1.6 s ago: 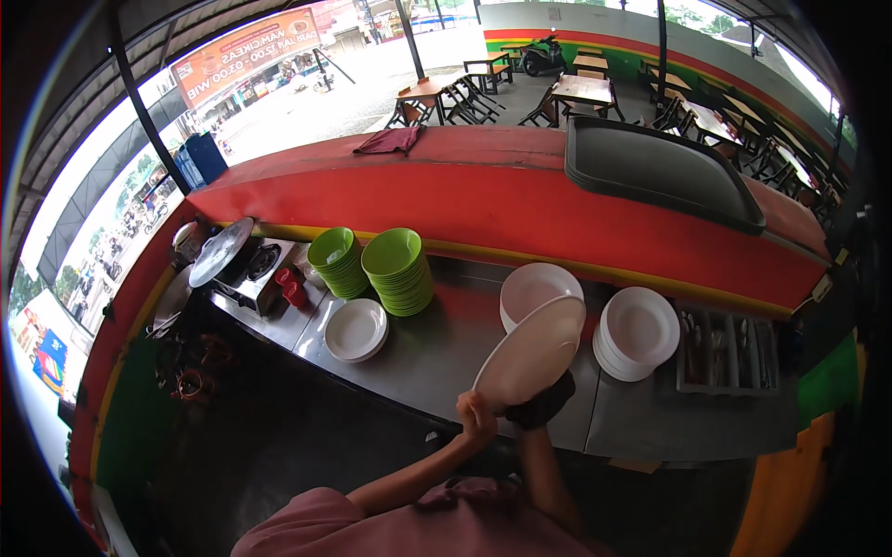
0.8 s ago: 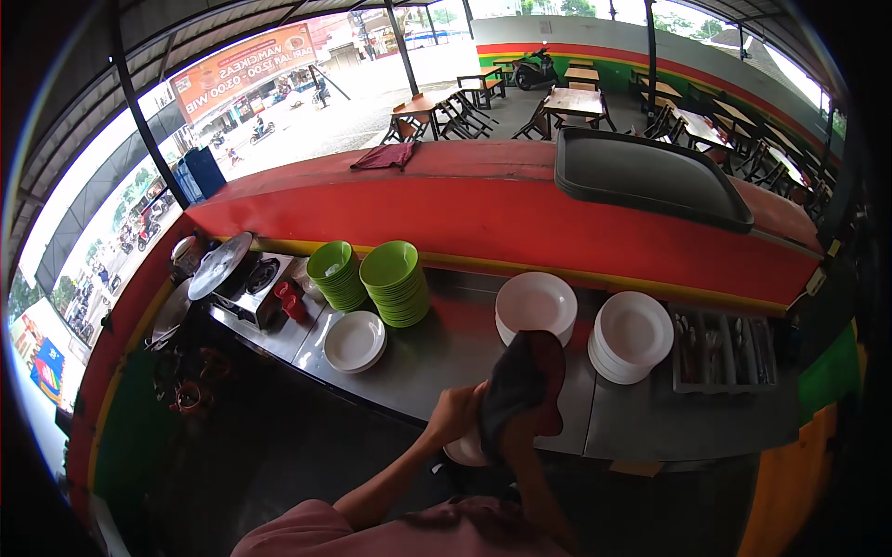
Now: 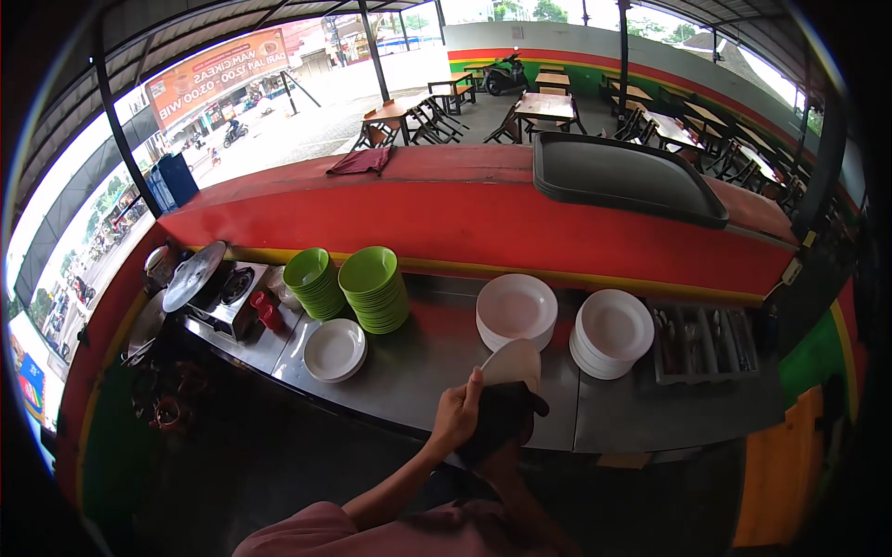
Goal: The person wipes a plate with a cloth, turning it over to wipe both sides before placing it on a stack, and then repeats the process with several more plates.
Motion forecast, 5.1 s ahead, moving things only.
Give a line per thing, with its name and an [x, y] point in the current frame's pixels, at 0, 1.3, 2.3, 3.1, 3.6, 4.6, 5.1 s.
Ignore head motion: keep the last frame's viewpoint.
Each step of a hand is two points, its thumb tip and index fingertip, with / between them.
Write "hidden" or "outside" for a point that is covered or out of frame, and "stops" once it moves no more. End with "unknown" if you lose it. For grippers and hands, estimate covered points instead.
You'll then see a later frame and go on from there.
white plate: [507, 373] [437, 336] [438, 348] [474, 324] [500, 330] [515, 306] [515, 306]
dark gray and maroon cloth: [502, 418] [461, 361] [439, 351] [490, 368] [521, 351] [489, 366] [399, 347]
left hand: [472, 370]/[473, 404] [389, 292]/[422, 304] [407, 310]/[433, 291] [428, 293]/[440, 266] [465, 319]/[464, 297] [454, 326]/[457, 329] [324, 339]/[324, 343]
right hand: [465, 429]/[477, 404] [455, 351]/[470, 344] [408, 366]/[425, 352] [509, 350]/[503, 350] [538, 334]/[527, 340] [505, 350]/[494, 350] [406, 331]/[397, 338]

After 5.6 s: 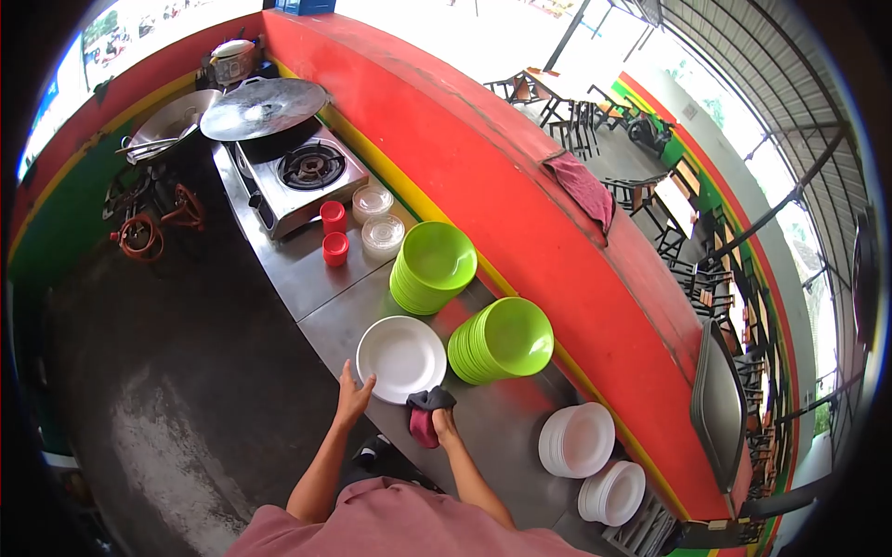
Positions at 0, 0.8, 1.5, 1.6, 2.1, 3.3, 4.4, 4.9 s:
white plate: [401, 359] [389, 363] [417, 402] [431, 419] [454, 436] [533, 527] [532, 544] [535, 529]
dark gray and maroon cloth: [428, 415] [421, 419] [441, 423] [444, 421] [484, 428] [540, 509] [542, 516] [547, 515]
left hand: [373, 376]/[347, 361] [366, 377]/[351, 355] [396, 384]/[397, 379] [419, 397]/[421, 390] [461, 426]/[459, 411] [552, 536]/[546, 523] [561, 535]/[542, 530] [561, 539]/[556, 524]
right hand: [435, 393]/[427, 396] [435, 401]/[422, 400] [429, 415]/[449, 394] [423, 418]/[446, 397] [460, 431]/[482, 413] [521, 517]/[533, 500] [519, 520]/[531, 503] [546, 509]/[556, 497]

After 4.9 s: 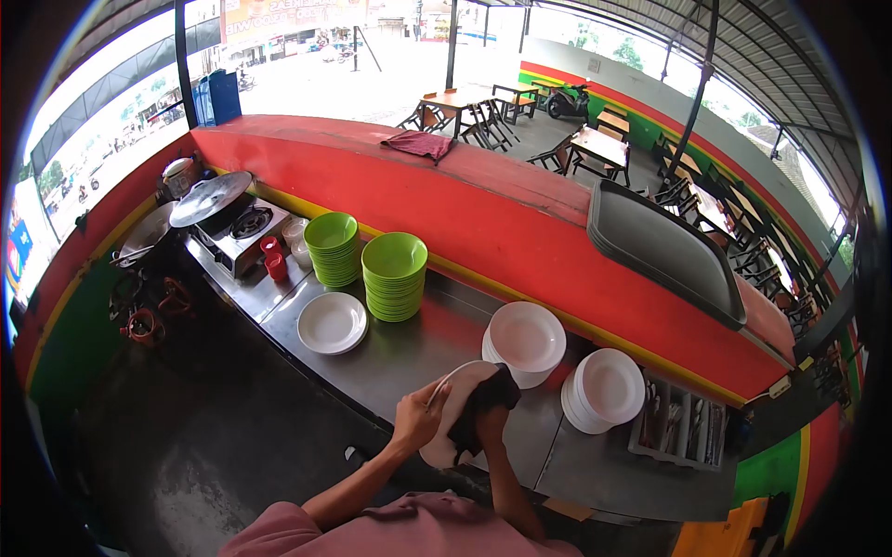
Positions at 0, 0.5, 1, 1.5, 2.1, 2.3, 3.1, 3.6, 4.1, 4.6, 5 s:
white plate: [459, 412] [475, 403] [447, 439] [446, 377] [461, 417] [466, 420] [477, 424] [476, 413] [448, 427] [482, 419] [486, 422]
dark gray and maroon cloth: [485, 407] [510, 409] [489, 402] [452, 417] [483, 405] [491, 409] [541, 419] [514, 427] [478, 414] [504, 436] [531, 429]
left hand: [447, 386]/[445, 377] [448, 394]/[458, 376] [443, 388]/[453, 402] [417, 357]/[431, 361] [454, 394]/[460, 402] [454, 395]/[459, 400] [423, 386]/[424, 368] [448, 404]/[444, 410] [453, 415]/[447, 424] [452, 421]/[444, 433] [458, 416]/[455, 424]
right hand: [477, 397]/[484, 383] [511, 390]/[510, 386] [478, 402]/[477, 385] [434, 452]/[425, 428] [458, 408]/[466, 386] [478, 414]/[482, 404] [518, 413]/[522, 399] [513, 412]/[523, 402] [458, 424]/[474, 397] [487, 413]/[489, 402] [526, 401]/[528, 394]

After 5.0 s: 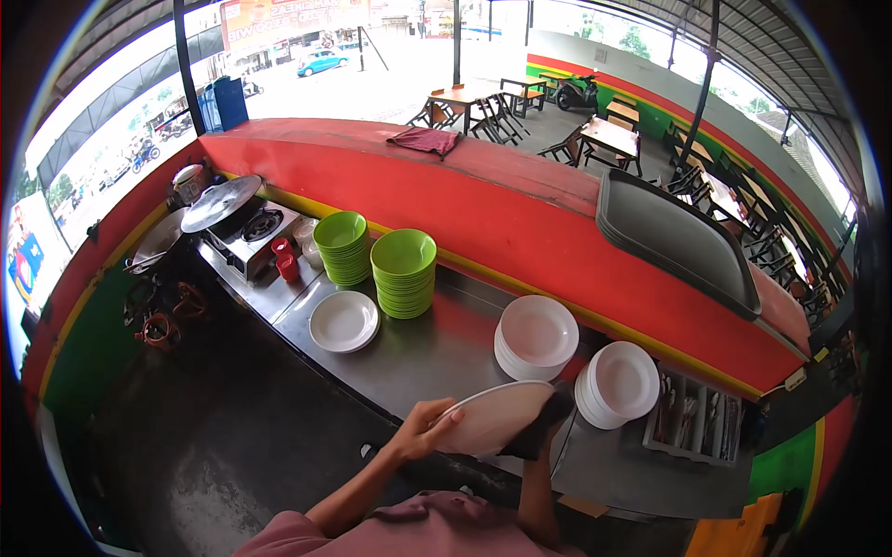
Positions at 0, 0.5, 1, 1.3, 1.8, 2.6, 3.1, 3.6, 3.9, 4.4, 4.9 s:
white plate: [493, 418] [472, 434] [506, 410] [512, 399] [483, 423] [501, 399] [477, 419] [467, 426] [470, 397] [466, 377] [454, 381]
dark gray and maroon cloth: [541, 425] [508, 421] [536, 429] [538, 433] [533, 425] [530, 430] [528, 425] [514, 413] [517, 407] [487, 409] [491, 397]
left hand: [461, 412]/[460, 421] [482, 412]/[479, 416] [463, 400]/[455, 417] [466, 391]/[467, 408] [474, 398]/[472, 402] [458, 387]/[462, 403] [463, 386]/[462, 398] [470, 400]/[464, 411] [428, 364]/[432, 395] [430, 371]/[442, 399] [440, 384]/[448, 411]
right hand: [535, 396]/[537, 389] [498, 409]/[503, 398] [539, 399]/[540, 392] [535, 404]/[533, 397] [540, 404]/[539, 395] [547, 400]/[534, 393] [528, 404]/[531, 401] [501, 409]/[518, 386] [495, 415]/[510, 391] [458, 419]/[478, 382] [454, 420]/[454, 398]

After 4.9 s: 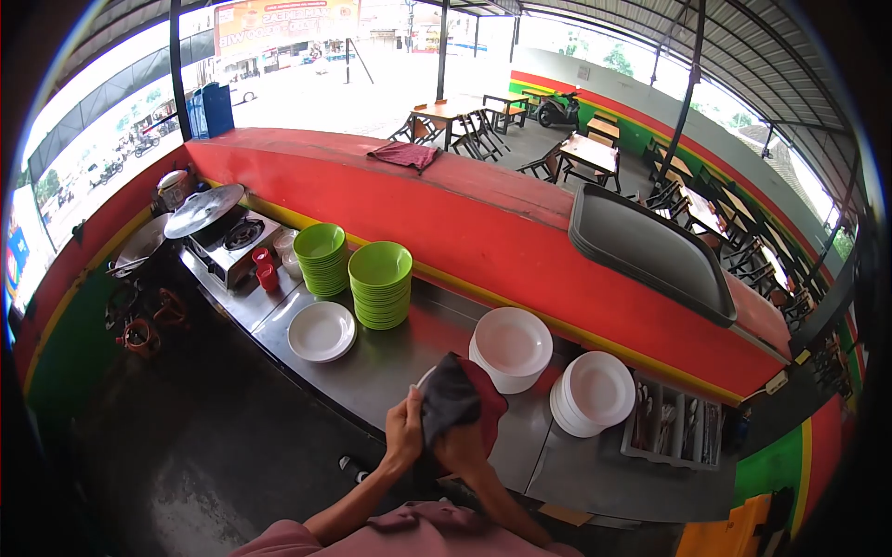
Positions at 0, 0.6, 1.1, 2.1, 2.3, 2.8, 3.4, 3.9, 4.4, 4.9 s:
white plate: [425, 386] [443, 403] [432, 455] [424, 352] [413, 336] [422, 349] [447, 349] [474, 352] [489, 350] [502, 352]
dark gray and maroon cloth: [461, 401] [485, 426] [471, 412] [439, 376] [416, 330] [450, 355] [444, 382] [492, 384] [514, 383] [521, 389]
left hand: [412, 388]/[420, 415] [391, 383]/[407, 409] [444, 407]/[435, 426] [362, 296]/[360, 322] [359, 277]/[362, 302] [382, 306]/[391, 310] [415, 318]/[417, 319] [446, 327]/[446, 326] [466, 334]/[458, 338] [481, 340]/[471, 344]
right hand: [426, 424]/[425, 402] [471, 426]/[485, 404] [457, 412]/[462, 393] [443, 358]/[446, 348] [400, 326]/[417, 312] [449, 331]/[447, 328] [468, 359]/[459, 358] [509, 359]/[502, 360] [524, 361]/[519, 362] [539, 367]/[533, 368]

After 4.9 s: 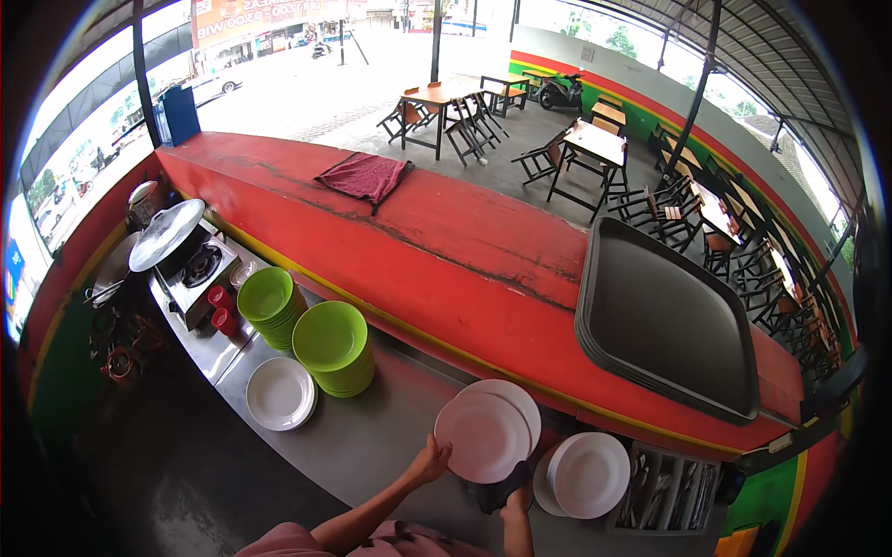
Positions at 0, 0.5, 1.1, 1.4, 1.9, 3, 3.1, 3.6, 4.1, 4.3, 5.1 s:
dark gray and maroon cloth: [499, 487] [492, 495] [454, 492] [407, 474] [358, 446] [341, 443] [348, 447] [344, 443] [318, 449] [326, 453] [351, 464]
left hand: [452, 442]/[441, 441] [455, 449]/[446, 445] [396, 452]/[399, 452] [345, 434]/[354, 438] [296, 407]/[306, 416] [279, 403]/[285, 406] [281, 403]/[287, 406] [268, 407]/[241, 395] [267, 416]/[247, 406] [267, 419]/[246, 408] [259, 426]/[244, 414]
right hand: [521, 466]/[516, 459] [520, 477]/[507, 472] [480, 473]/[466, 478] [433, 454]/[419, 460] [381, 427]/[367, 432] [362, 424]/[349, 430] [369, 428]/[356, 434] [360, 421]/[349, 427] [329, 425]/[320, 435] [335, 430]/[327, 439] [360, 440]/[354, 453]

